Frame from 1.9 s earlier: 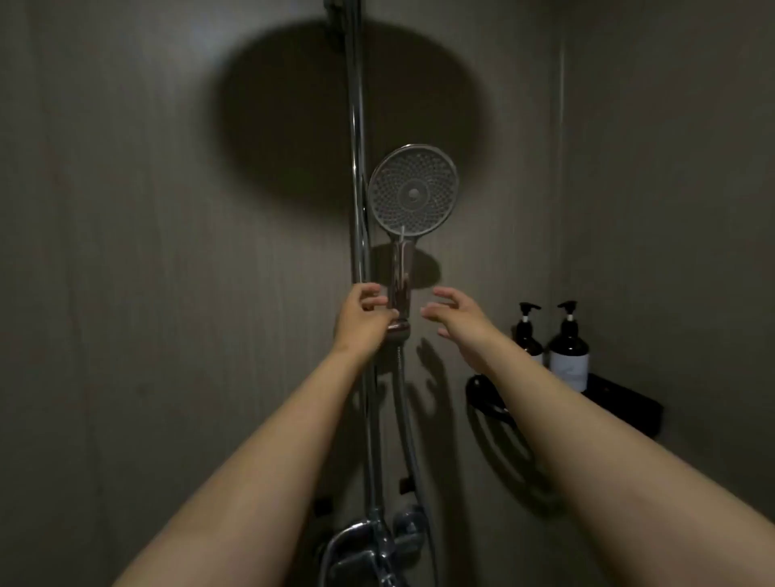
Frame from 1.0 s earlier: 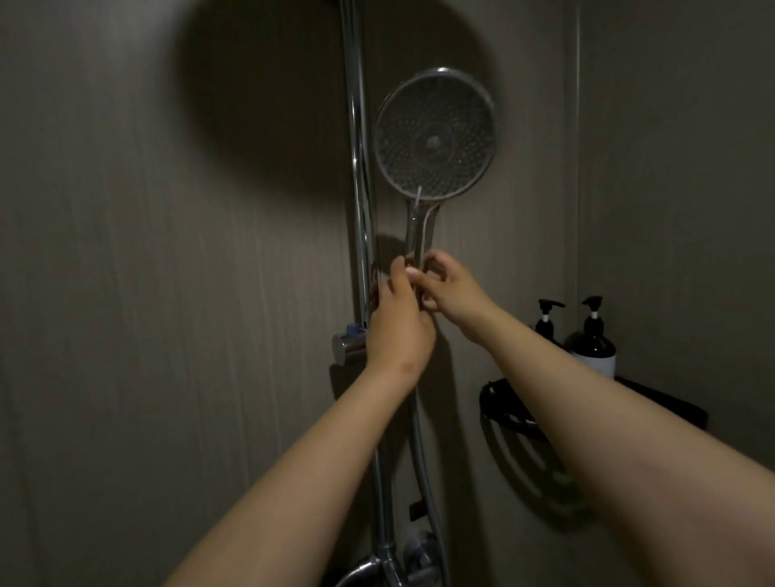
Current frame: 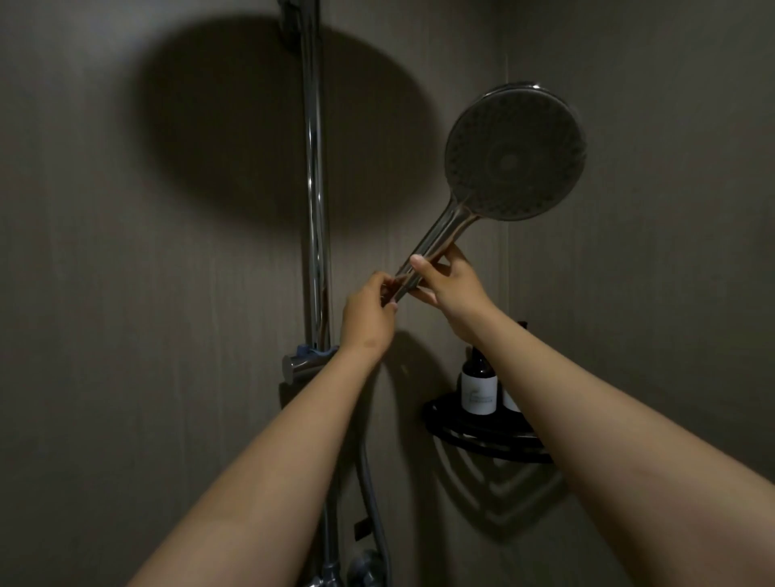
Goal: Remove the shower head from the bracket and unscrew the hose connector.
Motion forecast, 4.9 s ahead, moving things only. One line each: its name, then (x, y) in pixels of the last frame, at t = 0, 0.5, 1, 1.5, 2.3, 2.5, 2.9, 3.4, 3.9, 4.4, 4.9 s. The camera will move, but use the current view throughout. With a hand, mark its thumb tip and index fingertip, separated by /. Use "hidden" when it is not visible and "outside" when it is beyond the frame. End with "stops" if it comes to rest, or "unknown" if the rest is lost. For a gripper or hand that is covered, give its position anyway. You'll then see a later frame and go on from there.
chrome handheld shower head: (484, 188) (534, 227) (638, 454) outside outside outside outside outside outside outside outside
flexible metal shower hose: (369, 496) (427, 532) outside outside outside outside outside outside outside outside outside
left hand: (397, 300)/(403, 280) (451, 339)/(448, 323) (492, 546)/(487, 521) outside outside outside outside outside outside outside outside
right hand: (414, 257)/(420, 241) (460, 294)/(462, 286) (519, 495)/(525, 484) outside outside outside outside outside outside outside outside

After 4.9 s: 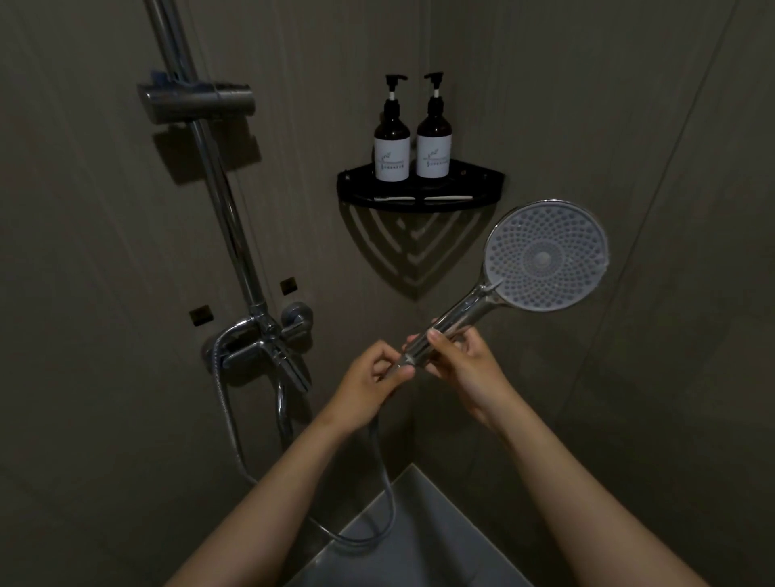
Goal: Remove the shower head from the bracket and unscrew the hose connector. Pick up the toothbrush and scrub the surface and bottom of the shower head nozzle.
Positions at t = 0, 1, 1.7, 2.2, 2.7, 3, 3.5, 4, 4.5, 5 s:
chrome handheld shower head: (513, 275) (494, 267) (488, 258) (488, 260) (507, 259) (489, 264) (458, 270) (407, 279) (385, 280) (377, 238)
flexible metal shower hose: (354, 541) (344, 543) (337, 543) (343, 537) (339, 545) (333, 538) (342, 517) (326, 520) (293, 510) (216, 421)
left hand: (410, 366)/(406, 369) (400, 364)/(398, 371) (397, 354)/(404, 366) (398, 359)/(398, 366) (378, 355)/(373, 373) (387, 365)/(366, 357) (376, 317)/(385, 313) (403, 344)/(402, 333) (387, 336)/(385, 337) (392, 294)/(387, 300)
right hand: (428, 333)/(433, 323) (415, 331)/(419, 320) (413, 325)/(418, 312) (411, 324)/(414, 308) (420, 316)/(424, 304) (410, 326)/(415, 311) (395, 342)/(399, 329) (381, 370)/(377, 347) (361, 368)/(357, 355) (375, 337)/(374, 325)

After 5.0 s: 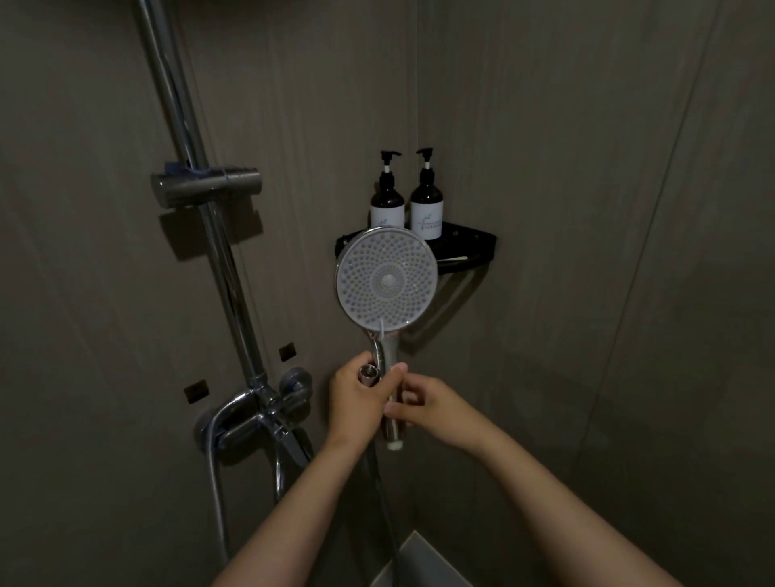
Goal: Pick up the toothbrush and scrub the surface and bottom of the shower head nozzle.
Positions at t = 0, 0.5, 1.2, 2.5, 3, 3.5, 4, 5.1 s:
chrome handheld shower head: (384, 309) (367, 224) (358, 202) (353, 184) (374, 292) (409, 464) (405, 487) (413, 493)
flexible metal shower hose: (222, 526) (391, 424) (376, 353) (373, 357) (387, 479) outside outside outside
white toothbrush: (443, 260) (427, 254) (411, 248) (430, 153) (440, 265) (441, 452) (416, 490) (466, 447)
left hand: (403, 365)/(399, 373) (394, 275)/(392, 281) (384, 243)/(382, 248) (384, 233)/(384, 242) (402, 346)/(392, 360) (428, 546)/(423, 539) (414, 576)/(413, 571) (427, 573)/(426, 570)
right hand: (386, 411)/(384, 398) (408, 254)/(406, 247) (412, 257)/(411, 256) (434, 172)/(438, 177) (437, 276)/(443, 280) (446, 470)/(438, 466) (422, 488)/(423, 503) (471, 453)/(471, 464)

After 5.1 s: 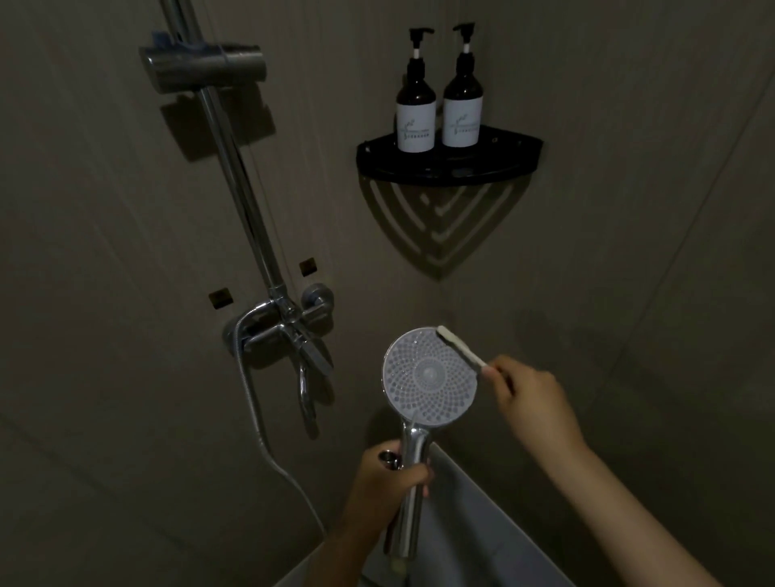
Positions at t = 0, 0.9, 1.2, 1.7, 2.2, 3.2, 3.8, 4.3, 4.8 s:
chrome handheld shower head: (423, 402) (410, 392) (410, 387) (402, 382) (396, 370) (392, 357) (397, 345) (409, 344) (401, 347)
flexible metal shower hose: (309, 502) (305, 495) (302, 494) (305, 489) (302, 486) (299, 484) (296, 488) stops
white toothbrush: (477, 361) (476, 366) (476, 378) (481, 381) (450, 397) (466, 371) (429, 377) (452, 328) (483, 309)
left hand: (430, 471)/(430, 468) (417, 460)/(416, 454) (415, 456)/(414, 450) (409, 449)/(410, 444) (409, 437)/(408, 429) (405, 424)/(403, 417) (411, 416)/(409, 407) stops
right hand: (484, 369)/(483, 380) (483, 378)/(483, 389) (484, 391)/(484, 399) (487, 398)/(487, 409) (459, 413)/(459, 421) (475, 382)/(475, 391) (442, 387)/(445, 394) (460, 336)/(463, 343) (493, 323)/(493, 337)

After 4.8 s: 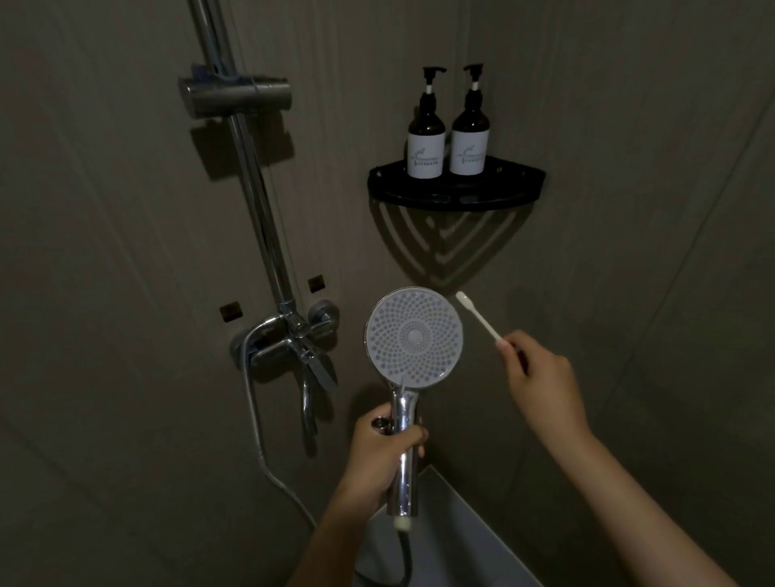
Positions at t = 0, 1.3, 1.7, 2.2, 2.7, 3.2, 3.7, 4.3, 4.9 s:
chrome handheld shower head: (409, 364) (395, 357) (405, 364) (414, 376) (416, 372) (403, 371) (390, 362) (384, 337) (393, 357)
flexible metal shower hose: (303, 508) (300, 518) (301, 515) (303, 518) (306, 515) (307, 513) (304, 513) (369, 566) outside
white toothbrush: (490, 329) (456, 388) (414, 413) (418, 354) (457, 326) (467, 360) (436, 400) (463, 415) (477, 469)
left hand: (422, 434)/(419, 425) (416, 426)/(414, 416) (426, 429)/(424, 422) (425, 447)/(422, 435) (426, 441)/(422, 432) (418, 437)/(416, 429) (412, 422)/(410, 416) (416, 370)/(418, 375) (423, 389)/(424, 399)
right hand: (500, 344)/(499, 357) (461, 401)/(465, 421) (423, 421)/(425, 441) (427, 358)/(430, 376) (466, 334)/(466, 351) (474, 371)/(473, 390) (443, 410)/(444, 427) (472, 426)/(477, 455) (497, 479)/(500, 497)

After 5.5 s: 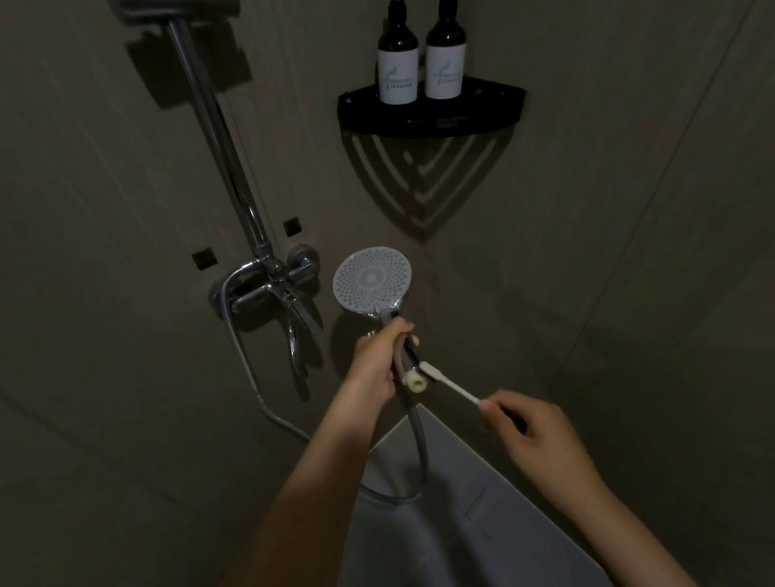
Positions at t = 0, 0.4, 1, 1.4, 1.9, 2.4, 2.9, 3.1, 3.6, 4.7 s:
chrome handheld shower head: (378, 299) (381, 321) (398, 323) (400, 319) (374, 338) (385, 333) (407, 320) (411, 317) (386, 321) (437, 292)
flexible metal shower hose: (375, 496) (381, 504) (396, 509) (396, 494) (401, 495) (405, 483) (406, 508) (407, 506) (400, 491) (323, 439)
white toothbrush: (466, 393) (469, 378) (460, 377) (459, 374) (475, 367) (480, 368) (478, 379) (461, 379) (486, 388) (507, 299)
left hand: (414, 328)/(415, 333) (416, 334)/(419, 338) (435, 343)/(428, 337) (427, 326)/(423, 336) (420, 327)/(417, 336) (423, 329)/(415, 342) (426, 328)/(427, 336) (428, 324)/(431, 335) (426, 323)/(430, 332) (453, 360)/(450, 349)
right hand: (479, 402)/(485, 423) (479, 389)/(479, 413) (471, 389)/(468, 413) (470, 387)/(469, 403) (488, 383)/(486, 392) (489, 385)/(482, 402) (483, 388)/(480, 418) (467, 390)/(467, 426) (493, 403)/(494, 424) (517, 314)/(512, 322)

